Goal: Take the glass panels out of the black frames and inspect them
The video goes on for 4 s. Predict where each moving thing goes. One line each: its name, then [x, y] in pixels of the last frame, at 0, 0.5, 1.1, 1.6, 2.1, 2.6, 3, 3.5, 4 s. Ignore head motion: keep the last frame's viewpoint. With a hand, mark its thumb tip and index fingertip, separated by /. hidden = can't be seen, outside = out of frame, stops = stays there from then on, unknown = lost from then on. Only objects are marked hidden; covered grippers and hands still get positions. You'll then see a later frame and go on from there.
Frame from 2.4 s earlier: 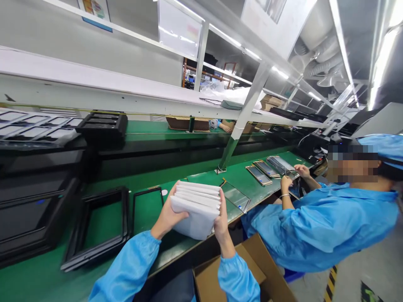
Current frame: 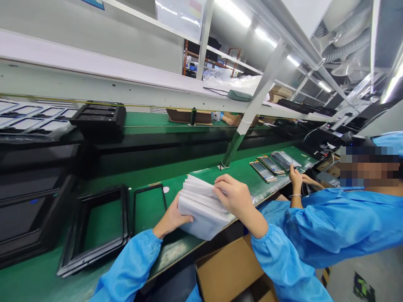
stack of white foam sleeves: [203, 207] [203, 203] [202, 205] [204, 198] [202, 203] [201, 203] [200, 208] [201, 202] [197, 203]
right hand: [214, 187]/[212, 192] [222, 185]/[214, 191] [214, 192]/[217, 200] [217, 187]/[219, 184] [212, 201]/[215, 202] [215, 195]/[213, 200] [210, 199]/[215, 204] [216, 192]/[213, 195] [203, 206]/[212, 203]

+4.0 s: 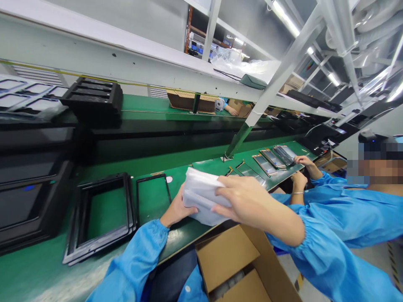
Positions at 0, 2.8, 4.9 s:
stack of black plastic frames: hidden [192, 156] [148, 209]
left hand: [197, 211]/[191, 181] [196, 143]/[194, 147] [192, 249]/[180, 207]

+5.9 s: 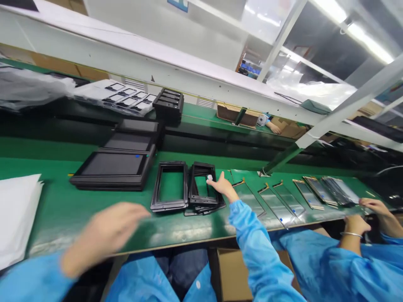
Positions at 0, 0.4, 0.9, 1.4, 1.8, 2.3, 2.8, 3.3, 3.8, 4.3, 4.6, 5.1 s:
stack of black plastic frames: [204, 186] [211, 185] [218, 194] [200, 174] [203, 186] [202, 193] [205, 190] [208, 194] stops
left hand: [139, 220]/[155, 213] [193, 247]/[201, 223] [192, 246]/[202, 221] [187, 251]/[200, 225] [167, 204]/[173, 190] [179, 182]/[183, 179] [195, 171]/[193, 168] [194, 175]/[191, 173] [191, 167]/[190, 160] [181, 170]/[184, 164] [179, 172]/[181, 165] [187, 158]/[188, 155]
right hand: [212, 180]/[217, 176] [214, 183]/[217, 180] [210, 181]/[211, 185] [197, 178]/[187, 181] [207, 184]/[197, 189] [225, 193]/[226, 184] [214, 196]/[215, 189] [210, 184]/[212, 180] [207, 181]/[206, 187] [204, 175]/[202, 179] [206, 172]/[204, 178] [217, 185]/[212, 184]

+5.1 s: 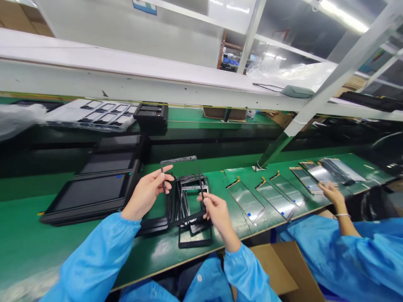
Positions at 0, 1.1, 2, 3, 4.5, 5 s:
thin black plastic frame: [183, 191] [168, 231] [184, 245] [190, 242] [181, 253] [181, 254]
black-bordered glass panel: [246, 201] [194, 239] [185, 245] [185, 242] [178, 251] [179, 252]
left hand: [168, 172]/[172, 167] [141, 213]/[141, 190] [154, 231]/[158, 210] [161, 224]/[162, 206] [163, 234]/[156, 224] [161, 233]/[155, 213]
right hand: [208, 193]/[203, 192] [202, 232]/[208, 209] [198, 238]/[207, 216] [200, 240]/[205, 217] [217, 218]/[212, 227] [214, 226]/[211, 221]

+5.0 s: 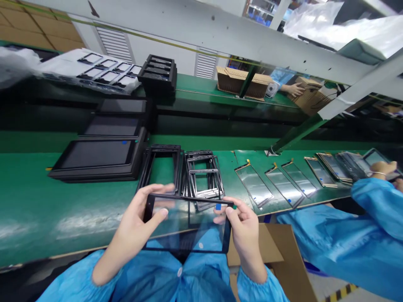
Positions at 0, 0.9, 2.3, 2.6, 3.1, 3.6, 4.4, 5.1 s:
thin black plastic frame: [188, 224] [187, 237] [205, 219] [204, 203] [204, 203] [204, 203] [204, 193] [200, 211]
black-bordered glass panel: [188, 224] [187, 237] [197, 227] [191, 183] [78, 151] [95, 154] stops
black-bordered glass panel: [253, 185] [253, 185] [253, 185] [253, 185] [253, 185] [253, 184] [269, 208] [222, 221]
left hand: [169, 204]/[163, 183] [187, 204]/[192, 197] [191, 209]/[199, 205] [145, 204]/[100, 167] [83, 162]/[101, 150] [170, 173]/[174, 169] [194, 172]/[196, 170] [181, 192]/[183, 175]
right hand: [226, 204]/[222, 198] [223, 197]/[208, 200] [220, 211]/[219, 206] [222, 190]/[224, 182] [220, 190]/[219, 179] [251, 198]/[256, 188] [283, 218]/[293, 201] [234, 219]/[239, 201]

